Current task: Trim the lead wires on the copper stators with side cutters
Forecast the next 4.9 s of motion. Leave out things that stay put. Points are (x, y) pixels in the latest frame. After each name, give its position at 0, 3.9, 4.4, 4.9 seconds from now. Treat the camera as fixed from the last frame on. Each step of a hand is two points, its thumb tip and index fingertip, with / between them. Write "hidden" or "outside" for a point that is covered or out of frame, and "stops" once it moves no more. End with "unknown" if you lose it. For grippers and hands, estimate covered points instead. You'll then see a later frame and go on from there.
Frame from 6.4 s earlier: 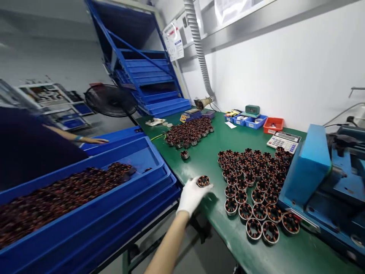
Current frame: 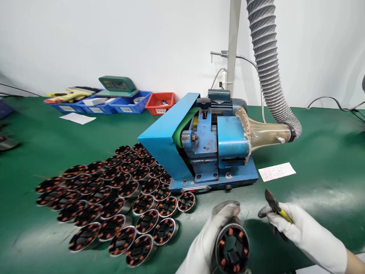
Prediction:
copper-wound stator: (232, 248) hidden (237, 244) (235, 213)
yellow-handled side cutters: (278, 211) (262, 213) hidden hidden
right hand: (265, 217)/(268, 230) (260, 215)/(257, 218) (235, 228)/(230, 216) (251, 206)/(244, 189)

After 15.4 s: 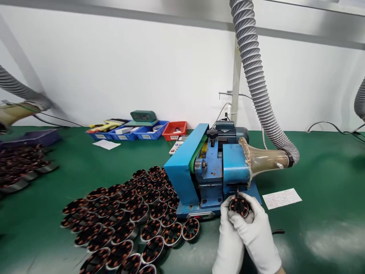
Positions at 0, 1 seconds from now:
copper-wound stator: (240, 208) (239, 198)
left hand: (240, 208)/(233, 198) (241, 200)/(234, 192)
right hand: (231, 214)/(236, 197) (232, 198)/(235, 190)

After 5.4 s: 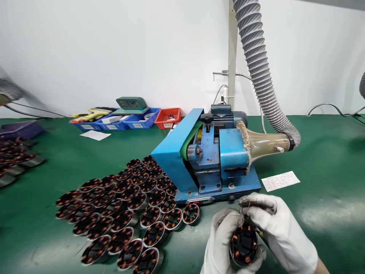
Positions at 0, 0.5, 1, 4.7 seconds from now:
copper-wound stator: hidden (239, 240) (240, 267) (237, 238)
yellow-handled side cutters: hidden (260, 229) (274, 234) hidden
right hand: (247, 212)/(245, 207) (255, 235)/(254, 211) (268, 237)/(255, 225) (272, 203)/(258, 195)

